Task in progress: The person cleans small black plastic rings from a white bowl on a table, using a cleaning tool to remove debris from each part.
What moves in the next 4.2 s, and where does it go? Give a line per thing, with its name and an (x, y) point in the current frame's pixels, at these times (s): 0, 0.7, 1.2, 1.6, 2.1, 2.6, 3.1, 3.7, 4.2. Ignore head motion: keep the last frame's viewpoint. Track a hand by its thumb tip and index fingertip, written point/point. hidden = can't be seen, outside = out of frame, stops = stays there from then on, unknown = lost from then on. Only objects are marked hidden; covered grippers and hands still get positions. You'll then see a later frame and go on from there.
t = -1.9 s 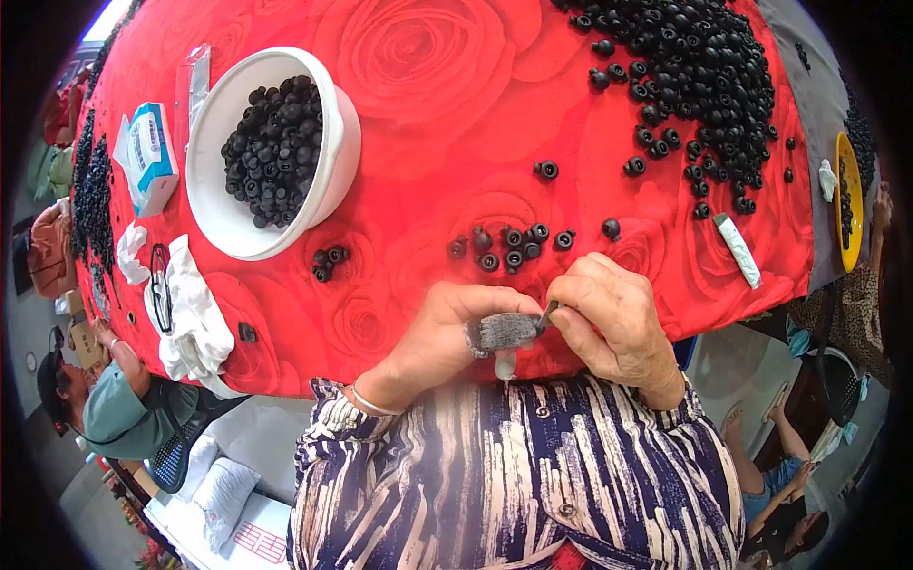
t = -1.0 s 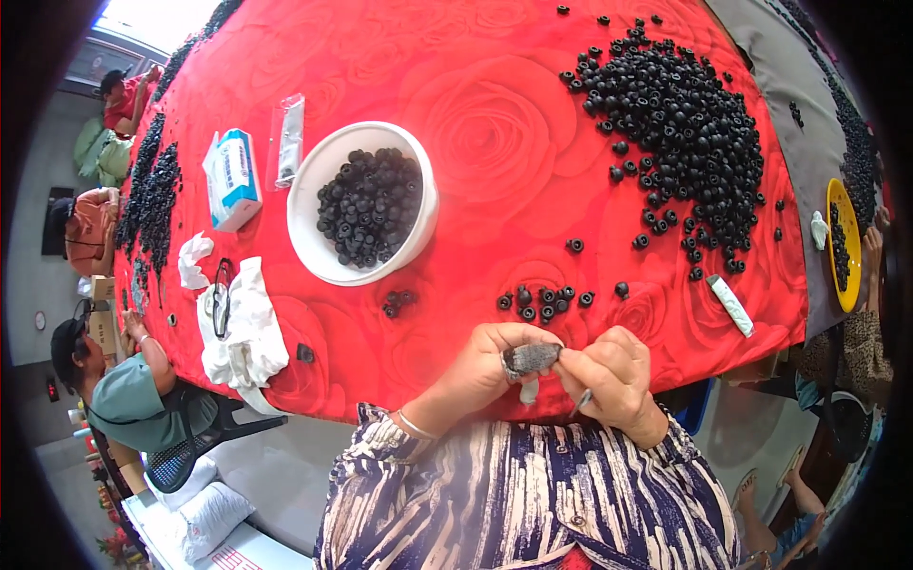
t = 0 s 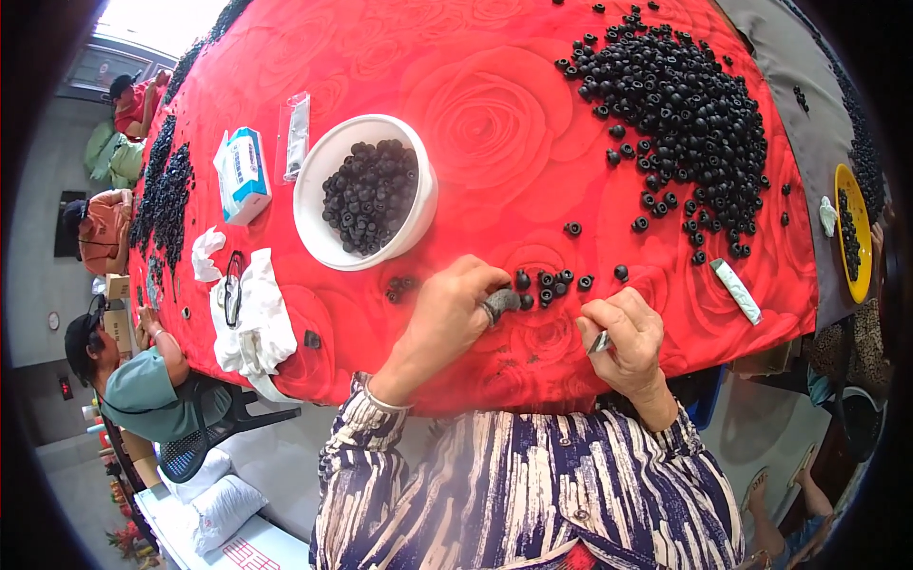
small metal scraping blade: (599, 342) (586, 369) (598, 342) (572, 336) (567, 329) stops
black plastic ring: (504, 288) (555, 344) (549, 347) (550, 346) (551, 339) stops
left hand: (504, 300)/(504, 279) (537, 331)/(554, 337) (540, 343)/(557, 345) (542, 343)/(555, 347) (537, 337)/(556, 333) (536, 335)/(557, 332) stops
right hand: (580, 320)/(590, 311) (546, 355)/(552, 322) (592, 353)/(580, 325) (575, 341)/(577, 326) (566, 338)/(571, 320) (568, 329)/(572, 316) (567, 335)/(572, 317) (569, 327)/(571, 315) (565, 333)/(571, 317)

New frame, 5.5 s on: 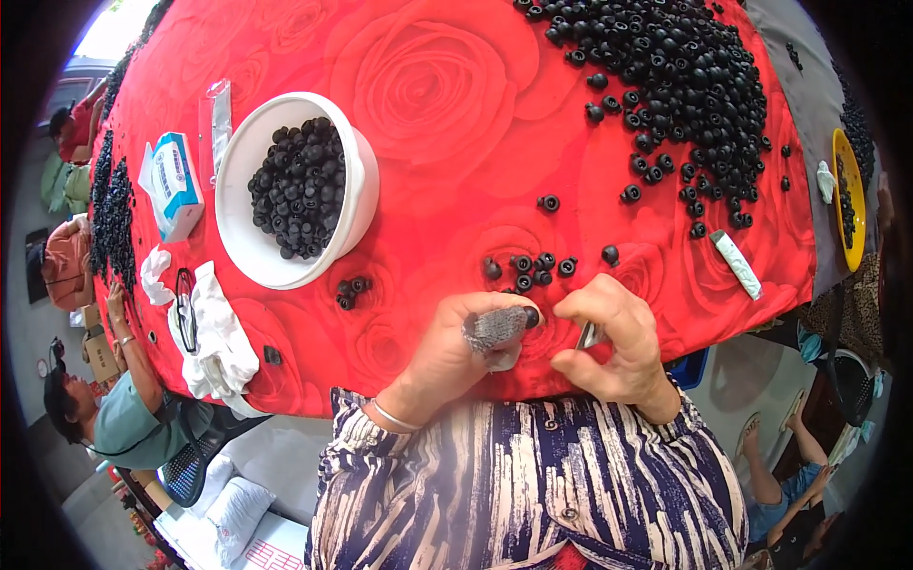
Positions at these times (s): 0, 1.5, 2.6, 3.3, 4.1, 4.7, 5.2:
small metal scraping blade: (586, 335) (579, 371) (545, 355) (574, 340) (579, 410) (555, 344) (546, 344)
black plastic ring: (531, 316) (535, 367) (539, 359) (533, 338) (528, 353) stops
left hand: (509, 317)/(531, 311) (514, 366)/(538, 357) (508, 350)/(534, 349) (526, 359)/(524, 323) (515, 364)/(531, 338) stops
right hand: (554, 345)/(562, 315) (563, 390)/(567, 352) (556, 365)/(553, 349) (529, 355)/(541, 329) (542, 380)/(546, 364) (554, 359)/(559, 334) (549, 357)/(550, 336)

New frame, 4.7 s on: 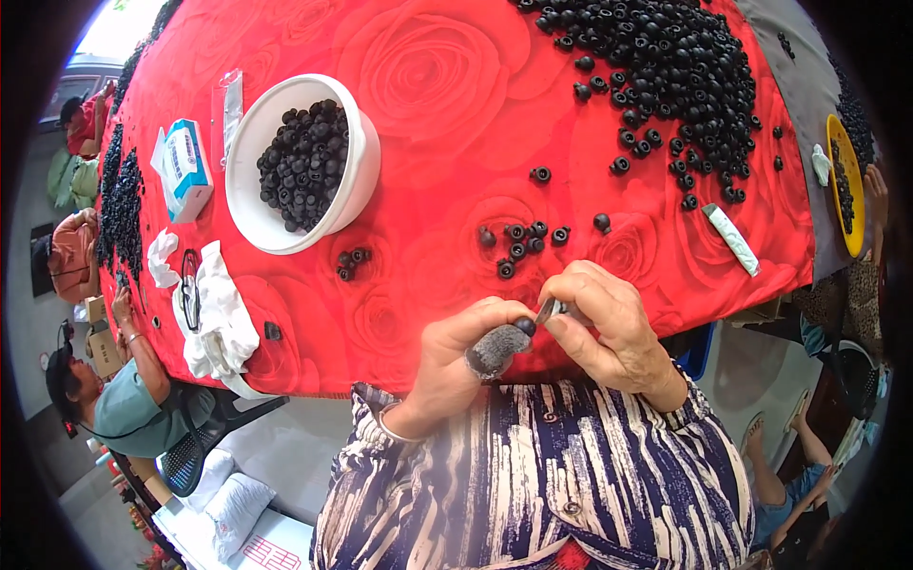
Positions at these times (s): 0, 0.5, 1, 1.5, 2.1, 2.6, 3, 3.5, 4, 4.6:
small metal scraping blade: (548, 311) (540, 312) (557, 326) (565, 364) (577, 320) (564, 325) (564, 322) (576, 327) (545, 310) (542, 302)
black plastic ring: (486, 237) (486, 237) (486, 237) (486, 237) (486, 237) (489, 241) (488, 243) (514, 323) (516, 325) (524, 321)
left hand: (516, 343)/(528, 317) (512, 339)/(530, 315) (506, 322)/(520, 305) (512, 325)/(532, 322) (273, 214)/(254, 187) (471, 257)/(484, 227) (487, 260)/(489, 232) (504, 337)/(520, 310) (514, 340)/(523, 312) (518, 335)/(530, 312)
right hand: (548, 326)/(552, 300) (543, 326)/(544, 303) (549, 348)/(546, 323) (524, 336)/(531, 316) (545, 293)/(556, 292) (540, 298)/(550, 294) (541, 301)/(550, 294) (561, 341)/(548, 303) (553, 322)/(552, 296) (546, 315)/(548, 287)

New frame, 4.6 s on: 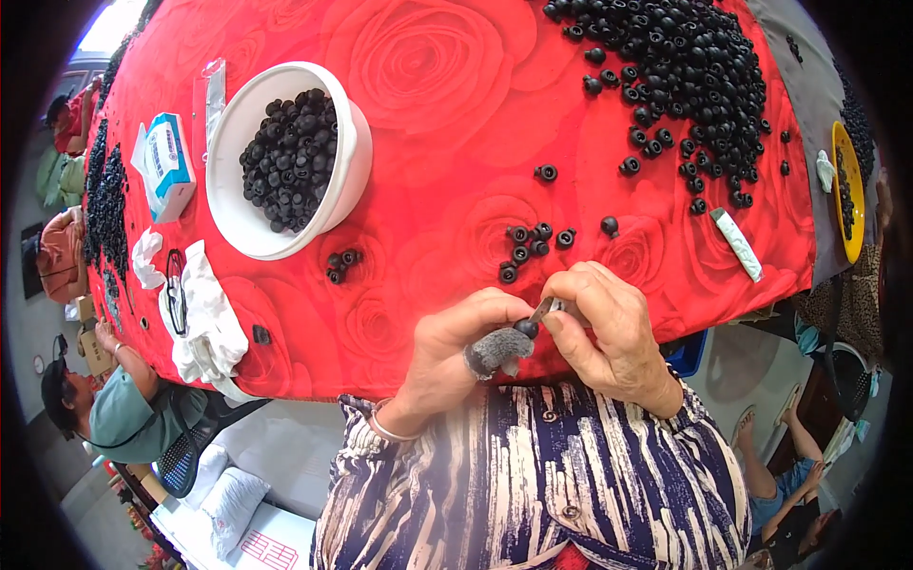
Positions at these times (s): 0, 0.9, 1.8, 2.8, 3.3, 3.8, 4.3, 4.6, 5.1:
small metal scraping blade: (545, 308) (544, 308) (538, 313) (574, 305) (584, 385) (582, 414) (562, 326) (556, 324) (552, 324)
black plastic ring: (526, 328) (528, 325) (524, 327) (529, 306) (541, 358) (543, 342) stops
left hand: (519, 342)/(532, 317) (517, 336)/(530, 314) (510, 327)/(529, 317) (522, 327)/(521, 290) (521, 354)/(539, 344) (517, 348)/(541, 323) (529, 350)/(543, 341) (528, 349)/(544, 341) (524, 342)/(542, 333)
right hand: (549, 320)/(553, 293) (548, 318)/(553, 298) (541, 323)/(543, 300) (532, 327)/(543, 292) (540, 378)/(526, 341) (547, 367)/(551, 348) (571, 332)/(568, 312) (562, 332)/(561, 313) (559, 331)/(560, 315)

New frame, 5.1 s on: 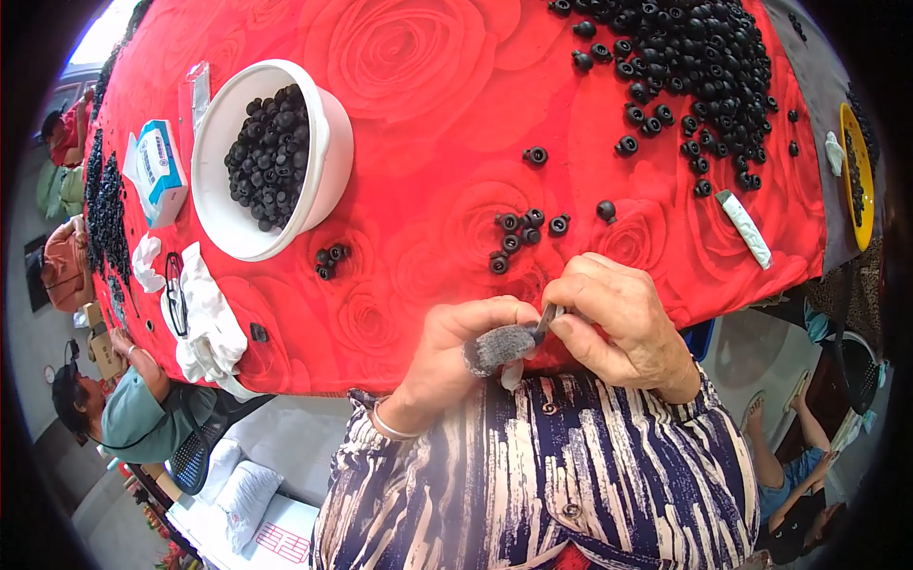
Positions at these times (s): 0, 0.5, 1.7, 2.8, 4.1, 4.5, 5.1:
small metal scraping blade: (548, 316) (547, 309) (586, 321) (583, 330) (578, 362) (568, 436) (559, 375)
black plastic ring: (535, 335) (533, 327) (524, 313) hidden hidden hidden hidden
black plastic ring: (498, 264) (498, 264) (498, 264) (498, 264) (522, 347) (520, 393) (506, 376)
left hand: (518, 335)/(538, 325) (517, 329)/(537, 319) (502, 315)/(527, 303) (232, 208)/(204, 185) (509, 352)/(530, 342) (505, 387)/(529, 374) (492, 386)/(514, 372)
right hand: (556, 324)/(556, 307) (554, 315)/(554, 298) (550, 339)/(557, 305) (553, 296)/(562, 298) (529, 364)/(514, 334) (526, 398)/(513, 395) (544, 392)/(539, 361)

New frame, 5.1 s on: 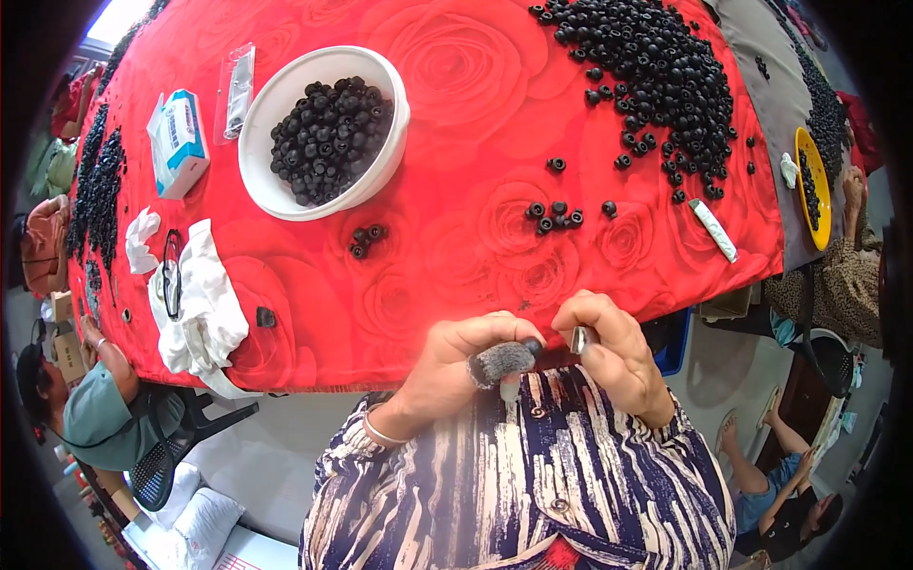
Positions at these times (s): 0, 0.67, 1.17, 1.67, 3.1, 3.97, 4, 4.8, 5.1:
small metal scraping blade: (581, 339) (550, 319) (551, 318) hidden (581, 321) (586, 368) (592, 362) (554, 308) (555, 308)
black plastic ring: (532, 348) (534, 337) (538, 339) (536, 337) (529, 310) (540, 327) stops
left hand: (521, 355)/(539, 342) (529, 346)/(539, 329) (529, 345)/(547, 331) (523, 339)/(542, 326) (512, 307)/(531, 305) (526, 332)/(543, 317) stops
right hand: (569, 357)/(563, 328) (554, 329)/(553, 309) (554, 328)/(554, 310) unknown

